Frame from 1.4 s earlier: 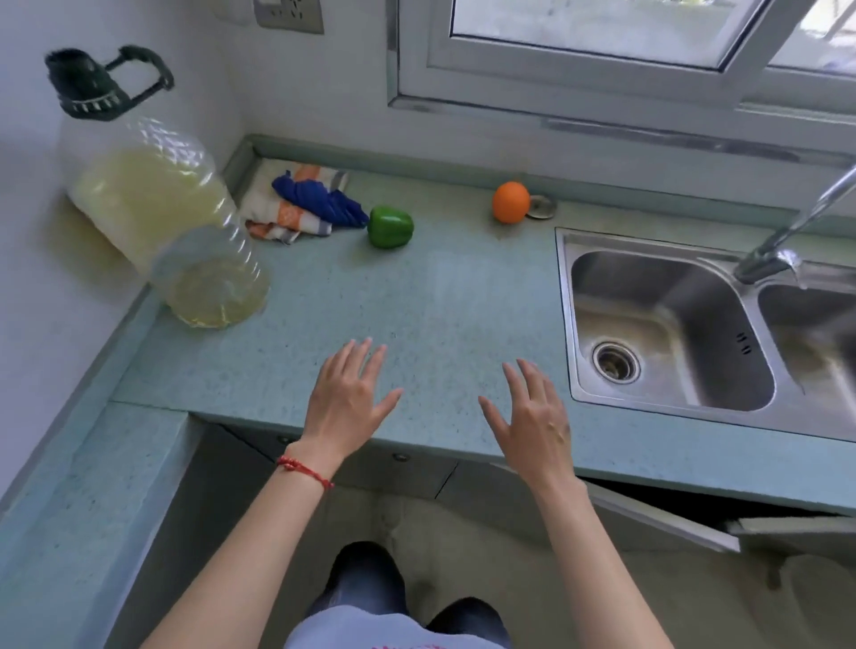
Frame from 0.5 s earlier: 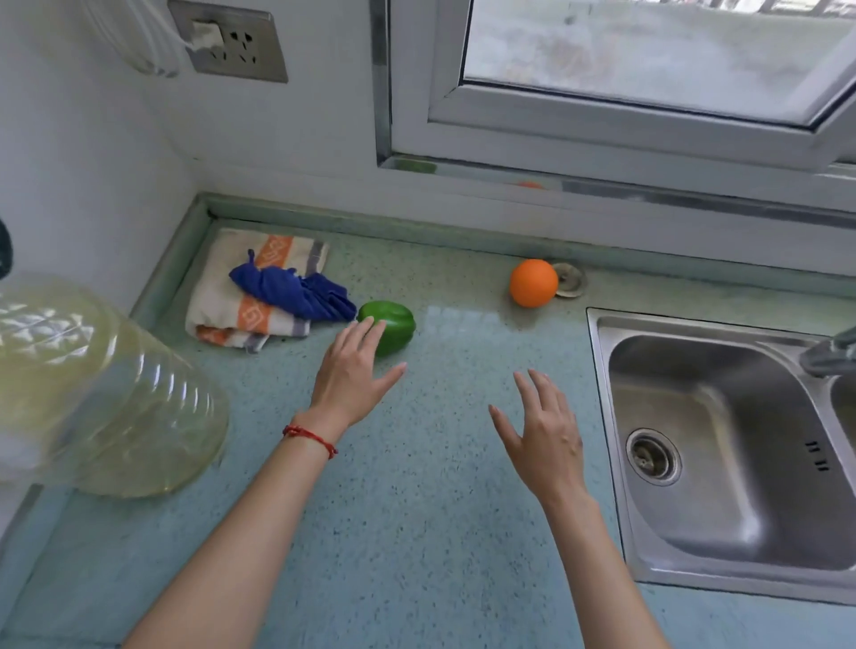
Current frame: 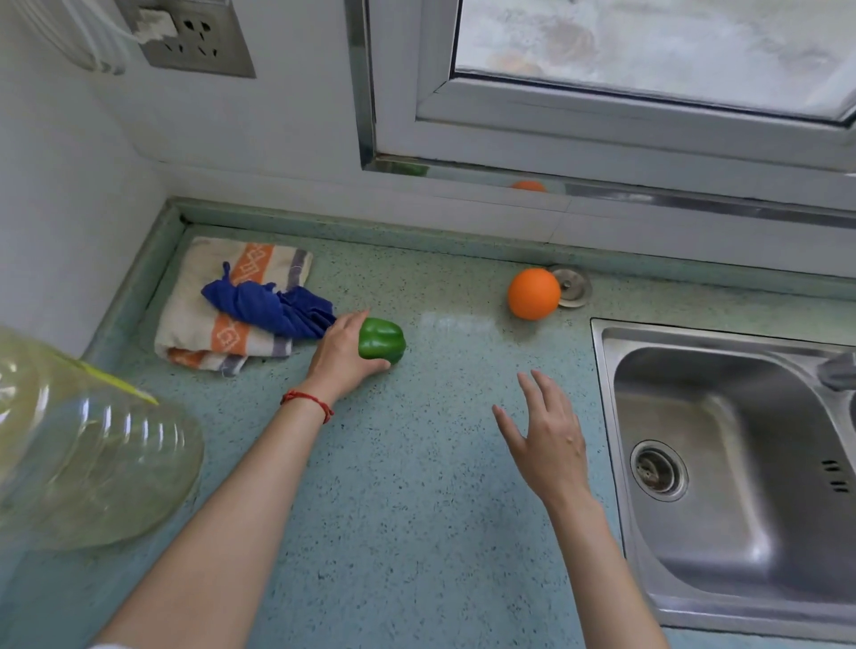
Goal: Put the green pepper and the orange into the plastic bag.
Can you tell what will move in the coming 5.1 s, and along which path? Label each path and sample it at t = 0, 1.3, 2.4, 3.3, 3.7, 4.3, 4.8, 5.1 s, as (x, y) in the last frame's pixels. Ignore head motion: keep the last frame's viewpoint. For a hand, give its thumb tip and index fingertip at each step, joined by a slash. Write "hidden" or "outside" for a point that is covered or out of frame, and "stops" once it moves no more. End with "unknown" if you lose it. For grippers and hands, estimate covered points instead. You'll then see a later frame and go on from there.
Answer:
green bell pepper: (379, 341) (385, 367) (298, 579) outside hidden hidden hidden hidden
orange: (534, 294) (526, 307) (435, 475) outside outside hidden hidden hidden
left hand: (392, 362)/(365, 307) (388, 361)/(366, 346) (292, 585)/(268, 575) outside unknown
right hand: (496, 407)/(521, 380) (510, 305)/(547, 286) (433, 490)/(441, 435) outside outside unknown

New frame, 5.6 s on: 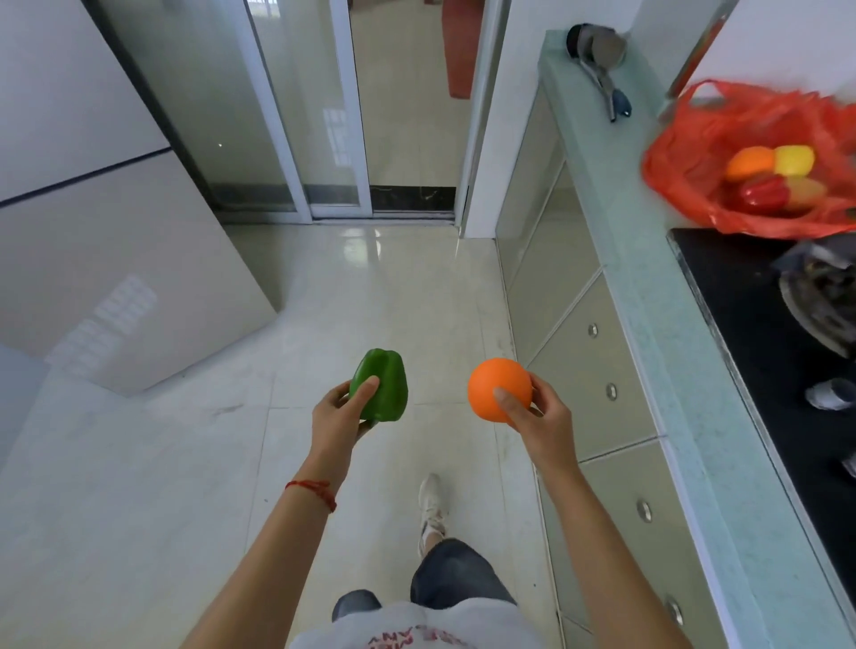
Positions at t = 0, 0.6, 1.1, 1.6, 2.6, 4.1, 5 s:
green bell pepper: (381, 385) (401, 215) (413, 140) (499, 127) (663, 137) (723, 159) (729, 145)
orange: (500, 389) (487, 226) (483, 159) (556, 149) (699, 179) (734, 186) (740, 175)
left hand: (375, 377)/(367, 378) (397, 205)/(391, 217) (410, 131)/(405, 144) (498, 117)/(491, 129) (666, 134)/(660, 137) (731, 157)/(722, 166) (713, 182)/(731, 189)
right hand: (492, 389)/(514, 369) (478, 216)/(499, 217) (475, 144)/(498, 161) (552, 136)/(573, 153) (701, 169)/(718, 195) (735, 173)/(765, 207) (708, 219)/(736, 245)

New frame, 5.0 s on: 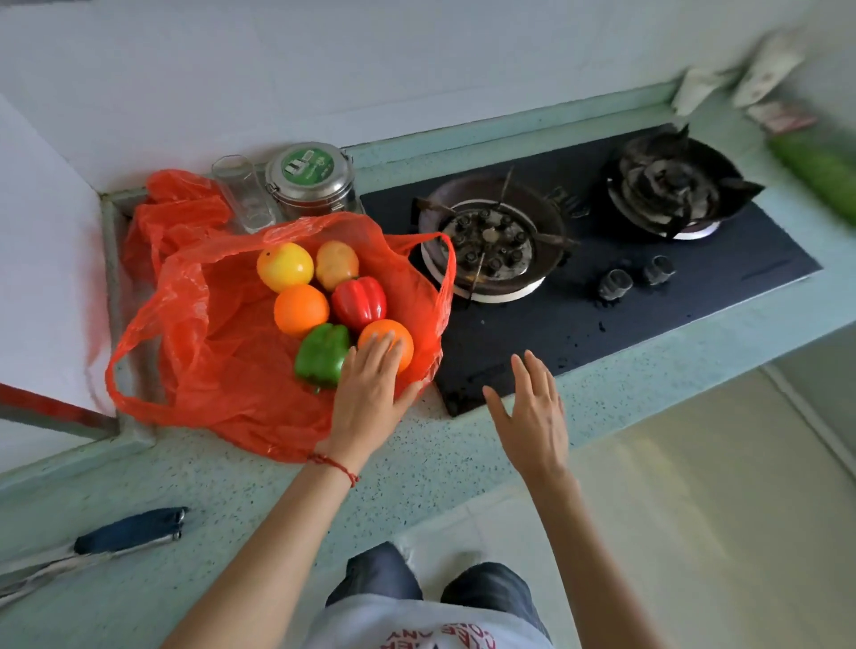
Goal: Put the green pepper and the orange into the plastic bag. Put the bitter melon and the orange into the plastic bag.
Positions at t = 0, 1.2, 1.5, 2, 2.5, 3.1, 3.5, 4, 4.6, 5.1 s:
left hand: (420, 381)/(399, 351) outside outside outside outside outside outside outside outside outside/(830, 193)
right hand: (486, 387)/(516, 356) outside outside outside outside outside outside outside outside outside

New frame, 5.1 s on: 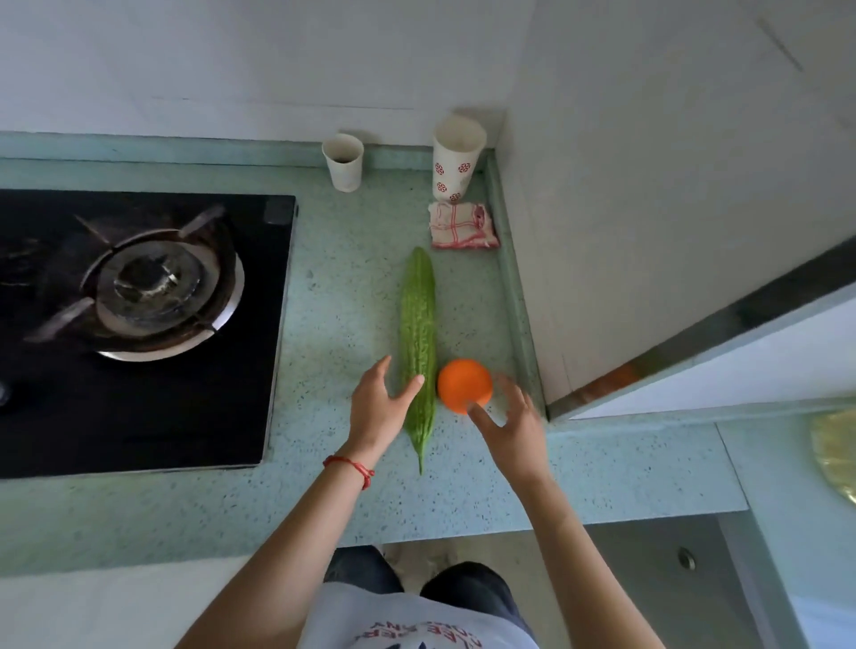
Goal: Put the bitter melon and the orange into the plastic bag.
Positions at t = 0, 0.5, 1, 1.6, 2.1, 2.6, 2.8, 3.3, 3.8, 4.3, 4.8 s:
long green bitter melon: (419, 351) (419, 348) (380, 354) (283, 435) (71, 646) outside outside outside outside outside outside
orange: (464, 385) (465, 384) (463, 382) (406, 386) (233, 482) outside outside outside outside outside outside
left hand: (422, 375)/(389, 356) (436, 356)/(421, 362) (387, 360)/(387, 361) (290, 445)/(297, 440) outside/(89, 639) outside outside outside outside outside outside
right hand: (466, 401)/(494, 371) (456, 388)/(484, 351) (440, 396)/(473, 351) (406, 385)/(410, 365) (223, 483)/(226, 456) outside outside outside outside outside outside

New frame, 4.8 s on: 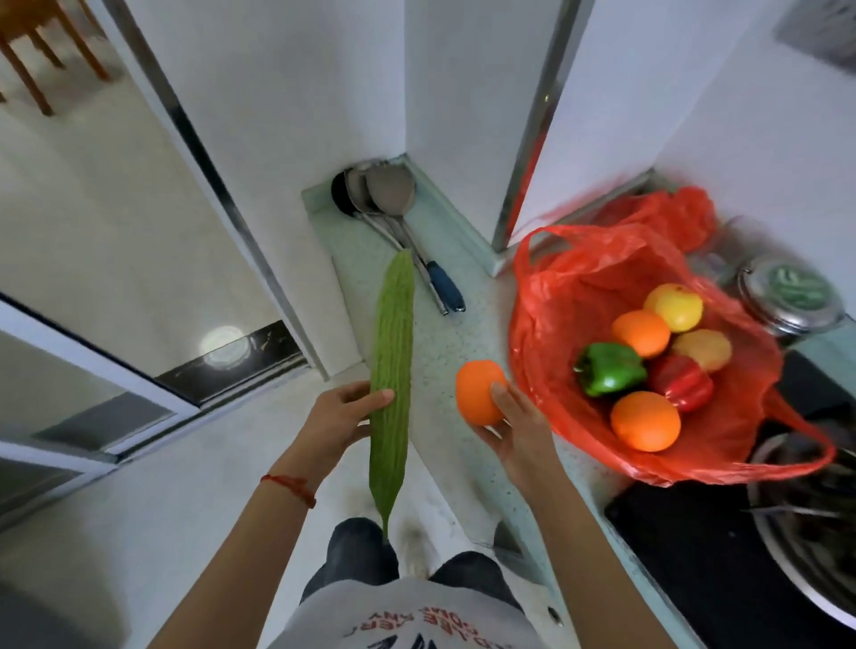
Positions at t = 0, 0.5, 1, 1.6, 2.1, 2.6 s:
long green bitter melon: (392, 385) (497, 340) (559, 333) (592, 320) (604, 315) (604, 312)
orange: (481, 392) (576, 394) (660, 408) (695, 381) (679, 362) (666, 358)
left hand: (390, 392)/(393, 385) (499, 341)/(500, 344) (566, 334)/(562, 338) (602, 320)/(593, 325) (605, 316)/(603, 320) (595, 304)/(586, 300)
right hand: (487, 387)/(490, 376) (588, 391)/(593, 388) (678, 402)/(679, 408) (694, 371)/(732, 380) (654, 352)/(716, 348) (637, 353)/(709, 341)

